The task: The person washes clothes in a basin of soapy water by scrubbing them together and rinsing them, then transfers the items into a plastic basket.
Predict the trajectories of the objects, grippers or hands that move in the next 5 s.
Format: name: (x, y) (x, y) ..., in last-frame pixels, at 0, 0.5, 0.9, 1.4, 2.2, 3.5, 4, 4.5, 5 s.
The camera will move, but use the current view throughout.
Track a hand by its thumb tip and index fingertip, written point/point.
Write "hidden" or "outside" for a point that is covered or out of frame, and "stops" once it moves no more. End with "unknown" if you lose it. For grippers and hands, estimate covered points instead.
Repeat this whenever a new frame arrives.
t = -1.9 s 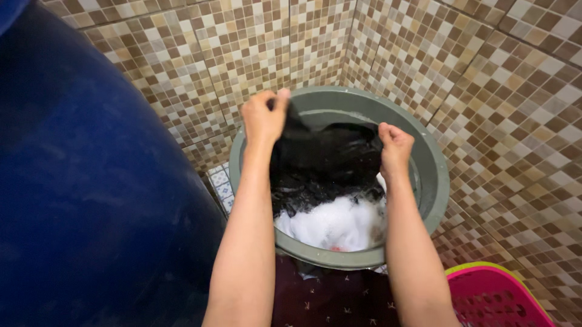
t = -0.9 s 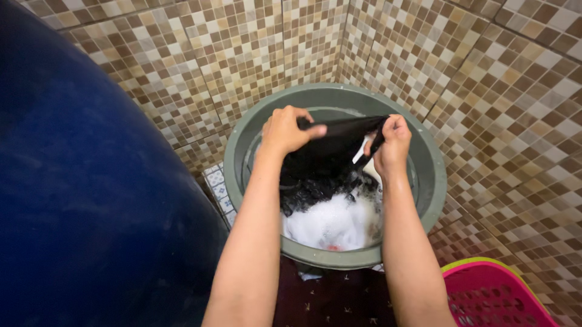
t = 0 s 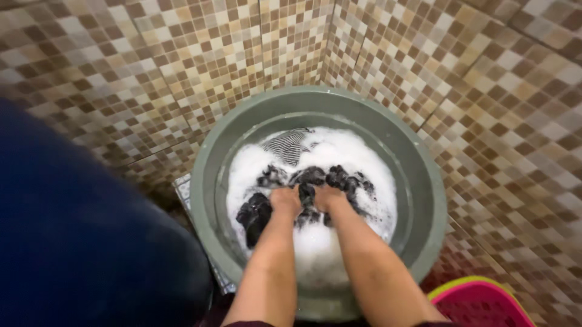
black garment: (307, 191) (314, 209) (303, 183) (315, 133) (339, 171) (305, 151) (308, 175) (322, 175) (310, 171)
left hand: (295, 206)/(299, 187) (300, 202)/(299, 196) (278, 153)/(277, 152) (290, 61)/(285, 56) (287, 144)/(284, 134) (296, 125)/(289, 114) (306, 157)/(337, 167) (322, 154)/(327, 153) (298, 149)/(308, 144)
right hand: (316, 202)/(310, 192) (310, 200)/(312, 192) (336, 183)/(334, 167) (361, 79)/(353, 72) (397, 111)/(402, 95) (311, 140)/(300, 130) (299, 172)/(316, 158) (327, 159)/(325, 145) (297, 161)/(309, 158)

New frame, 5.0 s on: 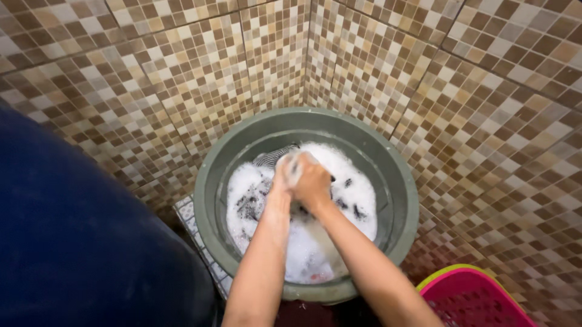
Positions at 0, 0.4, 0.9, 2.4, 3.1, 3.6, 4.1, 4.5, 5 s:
black garment: (297, 177) (306, 187) (301, 164) (306, 180) (305, 195) (308, 211) (327, 201) (334, 192) (286, 173)
left hand: (285, 157)/(295, 152) (297, 159)/(303, 157) (290, 152)/(297, 151) (294, 155)/(301, 150) (291, 156)/(297, 153) (278, 158)/(286, 162) (329, 197)/(332, 213) (322, 168)/(342, 183) (255, 141)/(268, 135)
right hand: (285, 168)/(296, 165) (301, 174)/(312, 146) (304, 160)/(303, 152) (294, 172)/(304, 161) (282, 179)/(290, 168) (274, 195)/(278, 171) (325, 151)/(326, 150) (365, 137)/(358, 141) (303, 212)/(291, 193)

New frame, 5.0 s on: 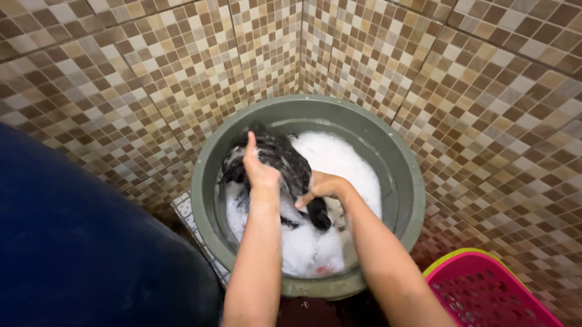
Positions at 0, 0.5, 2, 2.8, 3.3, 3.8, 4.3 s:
black garment: (284, 165) (305, 160) (305, 173) (306, 163) (308, 168) (309, 162) (289, 173)
left hand: (249, 133)/(262, 127) (323, 154)/(317, 160) (310, 164)/(301, 155) (299, 151)/(293, 147) (297, 149)/(289, 129) (282, 131)/(281, 126) (258, 124)/(259, 113)
right hand: (304, 205)/(290, 186) (332, 137)/(332, 130) (316, 162)/(315, 153) (332, 140)/(336, 134) (326, 152)/(326, 141) (342, 146)/(338, 137) (296, 186)/(293, 177)

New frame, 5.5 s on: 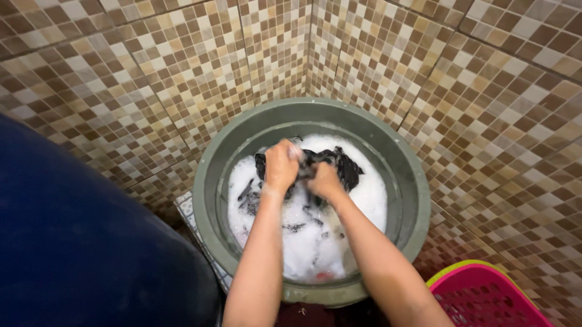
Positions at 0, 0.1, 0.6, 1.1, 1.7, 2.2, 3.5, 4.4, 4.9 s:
black garment: (311, 169) (308, 167) (305, 165) (320, 173) (306, 183) (310, 173) (314, 186) (299, 173) (301, 178)
left hand: (292, 150)/(294, 147) (286, 141)/(284, 139) (231, 135)/(229, 136) (288, 172)/(278, 160) (305, 224)/(300, 221) (309, 219)/(303, 217) (283, 164)/(304, 161) (278, 153)/(287, 151) (284, 154)/(299, 152)
right hand: (298, 186)/(308, 176) (319, 170)/(324, 160) (361, 150)/(361, 141) (386, 146)/(378, 126) (321, 211)/(319, 215) (320, 187)/(319, 186) (294, 170)/(300, 165) (272, 188)/(281, 162) (288, 168)/(300, 145)

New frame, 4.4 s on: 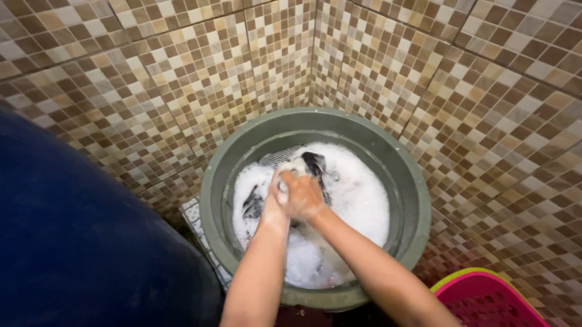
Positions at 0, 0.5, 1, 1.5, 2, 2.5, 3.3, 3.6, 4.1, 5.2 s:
black garment: (302, 180) (303, 184) (295, 163) (292, 183) (302, 186) (303, 194) (303, 196) (292, 196) (301, 194) (345, 174)
left hand: (282, 161)/(290, 158) (288, 162)/(301, 160) (289, 155)/(296, 150) (273, 159)/(287, 155) (304, 157)/(310, 152) (290, 153)/(302, 154) (280, 155)/(294, 152) (273, 164)/(285, 161) (281, 156)/(277, 154) (325, 195)/(321, 187)
right hand: (276, 194)/(285, 169) (291, 175)/(303, 153) (304, 163)/(308, 154) (277, 189)/(286, 172) (307, 180)/(310, 152) (292, 175)/(301, 156) (289, 172)/(301, 148) (270, 193)/(282, 170) (293, 179)/(296, 152) (402, 135)/(385, 133)

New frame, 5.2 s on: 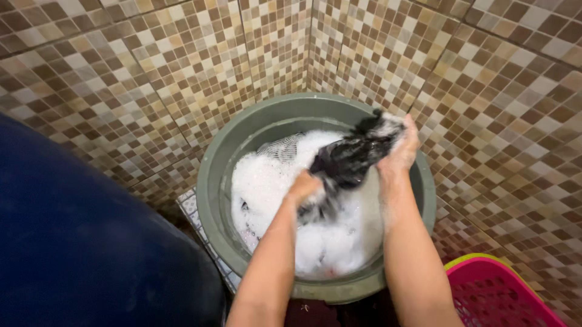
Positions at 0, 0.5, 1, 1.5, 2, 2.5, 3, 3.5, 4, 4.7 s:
black garment: (347, 162) (343, 178) (317, 177) (297, 146) (339, 152) (301, 142) (283, 147) (298, 141) (290, 154) (290, 153)
left hand: (327, 183)/(322, 175) (304, 222)/(297, 208) (315, 155)/(307, 138) (292, 145)/(284, 107) (343, 185)/(321, 116) (314, 142)/(310, 137) (274, 131)/(282, 126) (302, 139)/(282, 119) (242, 140)/(268, 111) (270, 125)/(252, 132)
right hand: (408, 119)/(390, 117) (326, 219)/(315, 188) (336, 195)/(325, 156) (307, 148)/(303, 136) (352, 141)/(343, 121) (339, 127)/(318, 129) (330, 141)/(292, 146) (297, 172)/(303, 136) (311, 164)/(302, 171) (308, 168)/(305, 141)

